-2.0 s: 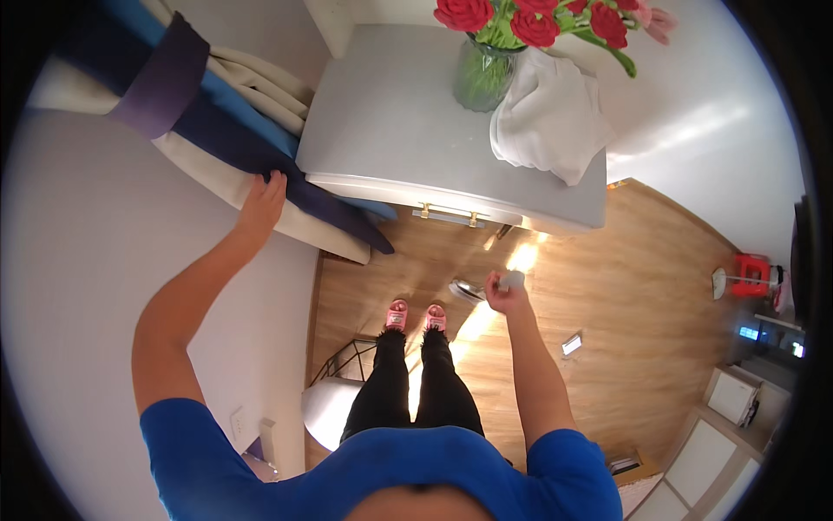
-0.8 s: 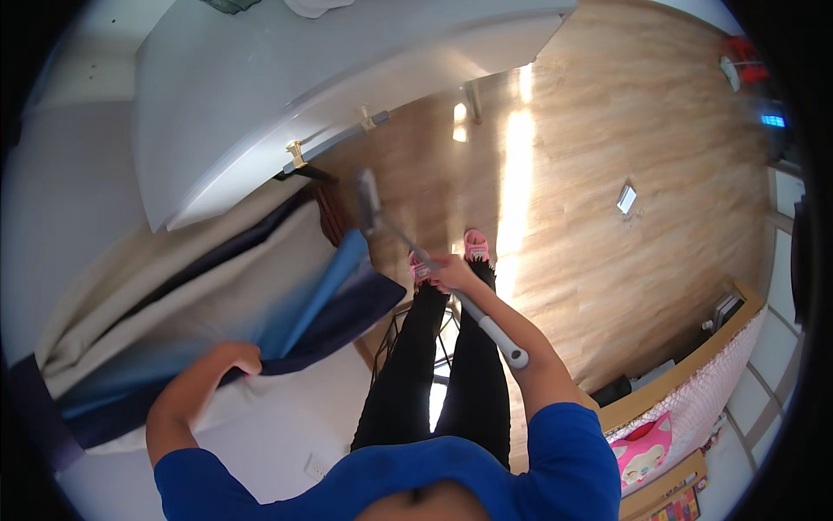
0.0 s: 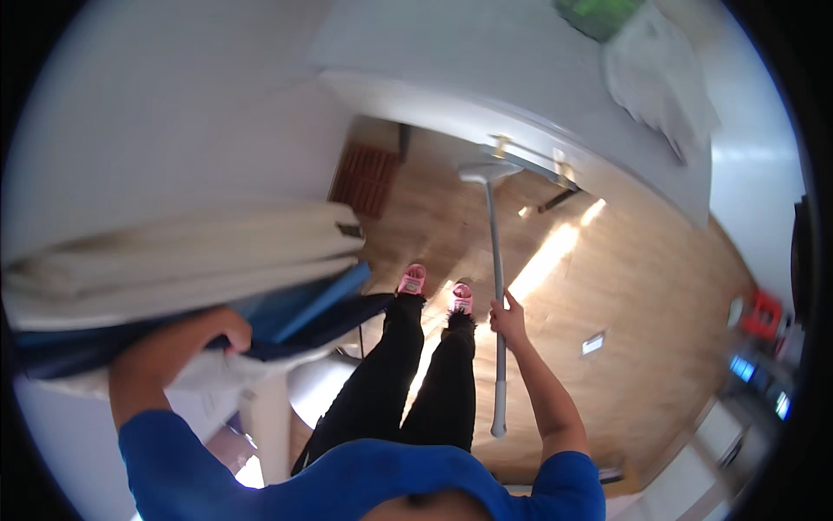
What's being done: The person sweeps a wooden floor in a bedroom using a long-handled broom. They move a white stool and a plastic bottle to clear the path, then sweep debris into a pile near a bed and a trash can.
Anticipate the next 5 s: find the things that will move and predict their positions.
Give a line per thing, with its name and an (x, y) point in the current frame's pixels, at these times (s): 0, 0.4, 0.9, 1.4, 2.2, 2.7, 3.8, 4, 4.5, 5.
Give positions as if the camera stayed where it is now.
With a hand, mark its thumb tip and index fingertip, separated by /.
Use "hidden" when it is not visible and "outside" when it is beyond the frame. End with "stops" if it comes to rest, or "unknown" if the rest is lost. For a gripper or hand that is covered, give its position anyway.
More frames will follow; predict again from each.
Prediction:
gray long-handled broom: (497, 267) (465, 185) (453, 155) (464, 123) (513, 206) (503, 210) (510, 195) (512, 190) (476, 178) (503, 182)
blue and cream curtain: (195, 300) (214, 303) (235, 307) (246, 300) (227, 262) (304, 173) (327, 216) stops
left hand: (224, 353)/(229, 348) (230, 358)/(234, 353) (231, 369)/(234, 368) (236, 362)/(239, 360) (253, 259)/(257, 249) (286, 157)/(289, 154) (350, 349)/(361, 347) (353, 355)/(364, 352) (365, 366)/(372, 362) (364, 368)/(371, 365)
right hand: (493, 301)/(502, 287) (479, 202)/(477, 192) (469, 162)/(467, 155) (476, 126)/(473, 119) (543, 235)/(545, 239) (508, 227)/(511, 211) (516, 206)/(517, 207) (517, 200)/(519, 204) (475, 184)/(477, 172) (503, 187)/(502, 181)

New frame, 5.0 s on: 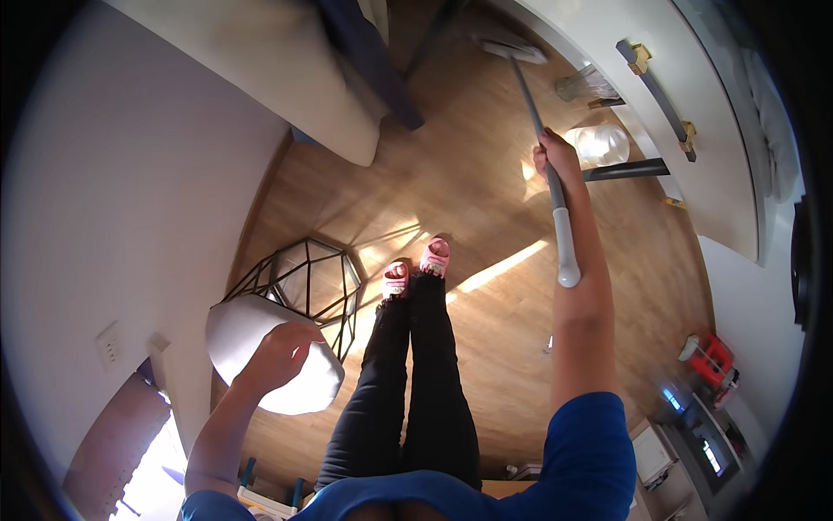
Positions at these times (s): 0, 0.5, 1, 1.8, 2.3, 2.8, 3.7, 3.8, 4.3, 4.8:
gray long-handled broom: (539, 128) (513, 99) (522, 122) (541, 160) (518, 305) (494, 313) (514, 369) (515, 367) (516, 364) (443, 321)
blue and cream curtain: (306, 65) (306, 65) (306, 65) (306, 65) (306, 65) (306, 65) outside outside outside (399, 108)
left hand: (306, 342)/(318, 338) (316, 344)/(327, 340) (315, 345)/(325, 340) (312, 357)/(320, 351) (305, 368)/(311, 361) (264, 383)/(257, 382) outside outside outside (293, 223)/(293, 211)
right hand: (539, 134)/(537, 127) (511, 107)/(512, 89) (521, 127)/(522, 118) (540, 168)/(544, 174) (521, 344)/(528, 318) (497, 345)/(504, 320) (510, 406)/(517, 380) (510, 407)/(517, 381) (511, 406)/(518, 377) (465, 371)/(458, 336)

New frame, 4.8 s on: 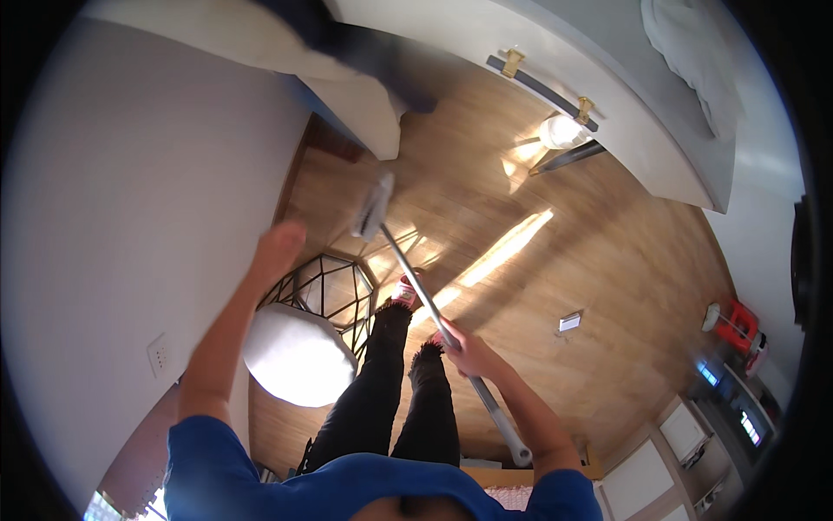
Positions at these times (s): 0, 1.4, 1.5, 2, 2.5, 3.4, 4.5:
gray long-handled broom: (429, 307) (475, 345) (503, 359) (532, 371) (532, 366) (525, 370) (523, 334)
white stool with black wire frame: (302, 345) (294, 328) (298, 324) (373, 274) (455, 166) (447, 79) (447, 79)
left hand: (302, 239)/(301, 231) (306, 374)/(320, 369) (311, 376)/(323, 371) (379, 346)/(385, 340) (445, 244)/(448, 243) (461, 140)/(460, 120) (406, 325)/(408, 317)
right hand: (450, 349)/(444, 319) (482, 364)/(482, 349) (507, 383)/(510, 364) (528, 394)/(536, 381) (525, 398)/(532, 384) (514, 398)/(522, 386) (522, 350)/(522, 331)

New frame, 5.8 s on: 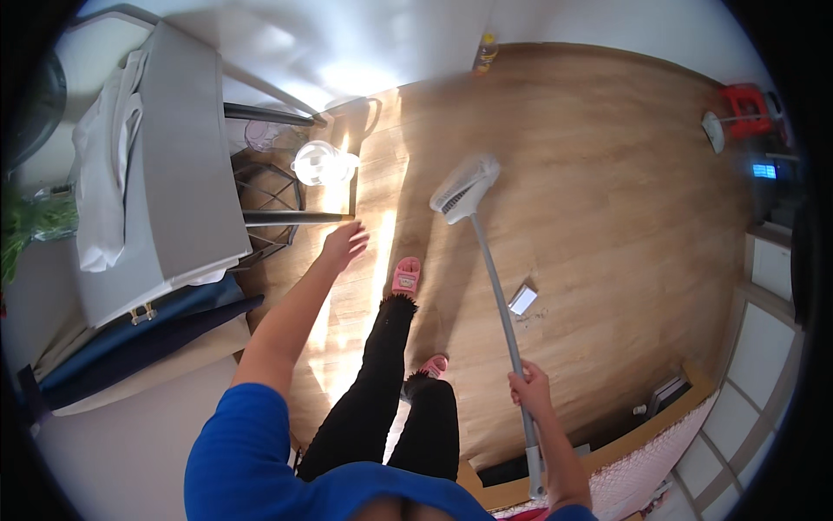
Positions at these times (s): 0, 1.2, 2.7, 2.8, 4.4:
gray long-handled broom: (505, 319) (498, 238) (489, 245) (490, 237) (456, 227)
translucent white plastic pitcher: (321, 163) (323, 183) (323, 182) (324, 181) (295, 381)
left hand: (357, 224)/(361, 225) (352, 199)/(347, 204) (348, 194)/(342, 203) (348, 186)/(348, 192) (305, 445)/(303, 434)
right hand: (510, 376)/(515, 360) (549, 312)/(541, 300) (551, 325)/(543, 313) (548, 316)/(544, 293) (474, 246)/(468, 232)

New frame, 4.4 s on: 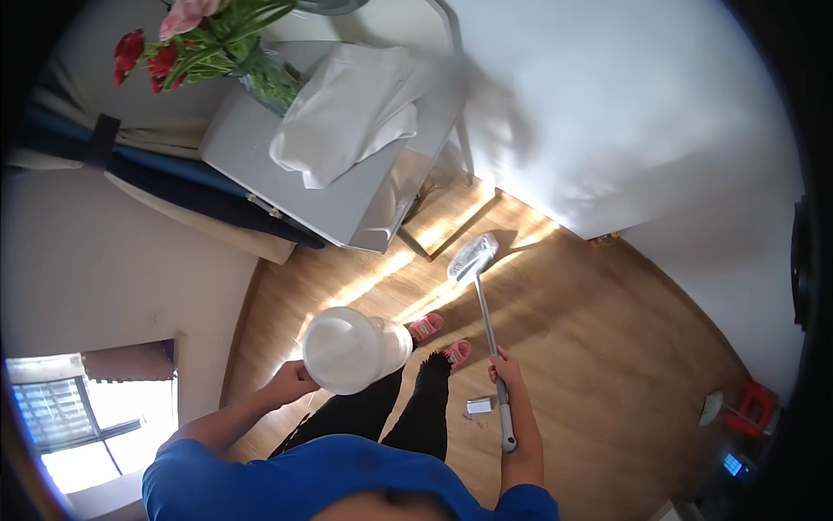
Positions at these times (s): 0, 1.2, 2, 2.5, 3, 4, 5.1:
gray long-handled broom: (491, 339) (473, 330) (497, 315) (496, 322) (497, 316) (487, 247) (504, 285)
translucent white plastic pitcher: (351, 349) (197, 114) (208, 115) stops
pinkish clear bottle-shaped vase: (427, 162) (427, 162) (427, 162) (427, 162) (427, 156) (423, 208) (429, 215)
left hand: (318, 383)/(320, 376) (163, 122)/(160, 127) (397, 316)/(398, 304) (434, 182)/(412, 156) (439, 172)/(435, 157) (428, 229)/(422, 190) (433, 232)/(422, 194)
right hand: (490, 358)/(494, 346) (467, 350)/(473, 338) (492, 334)/(497, 322) (495, 368)/(502, 357) (498, 370)/(504, 360) (490, 256)/(489, 243) (512, 308)/(513, 298)

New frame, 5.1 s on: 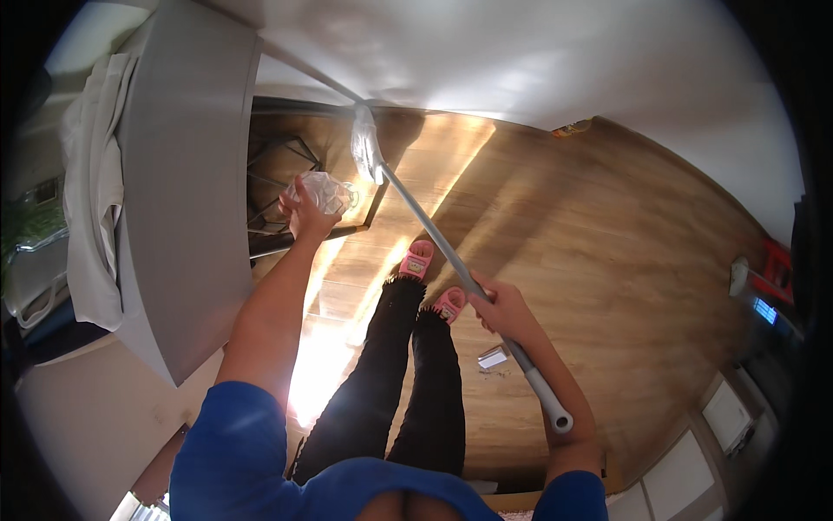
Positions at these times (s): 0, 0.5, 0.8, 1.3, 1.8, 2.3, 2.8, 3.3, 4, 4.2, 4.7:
gray long-handled broom: (456, 260) (466, 241) (477, 255) (479, 259) (475, 260) (486, 299) (488, 311) (492, 298) (504, 186) (463, 136) (537, 160)
pinkish clear bottle-shaped vase: (323, 194) (336, 188) (330, 179) (339, 147) (338, 151) stops
gray and white vanity table: (169, 202) (169, 202) (169, 202) (169, 202) (169, 202) (169, 202) (172, 177) (183, 178) (180, 193) stops
left hand: (339, 213)/(299, 174) (346, 212)/(308, 171) (346, 198)/(307, 159) (351, 166)/(319, 130) (349, 169)/(319, 131) (330, 217)/(316, 202) (260, 83)/(253, 104) (260, 97)/(257, 108) (269, 111)/(260, 122) (270, 110)/(258, 120) (276, 108)/(264, 117)
right hand: (476, 295)/(475, 272) (482, 277)/(483, 252) (497, 300)/(498, 274) (505, 329)/(508, 300) (505, 348)/(509, 318) (507, 396)/(517, 365) (502, 413)/(513, 383) (509, 405)/(521, 373) (559, 244)/(546, 211) (497, 158)/(479, 138) (575, 183)/(563, 167)

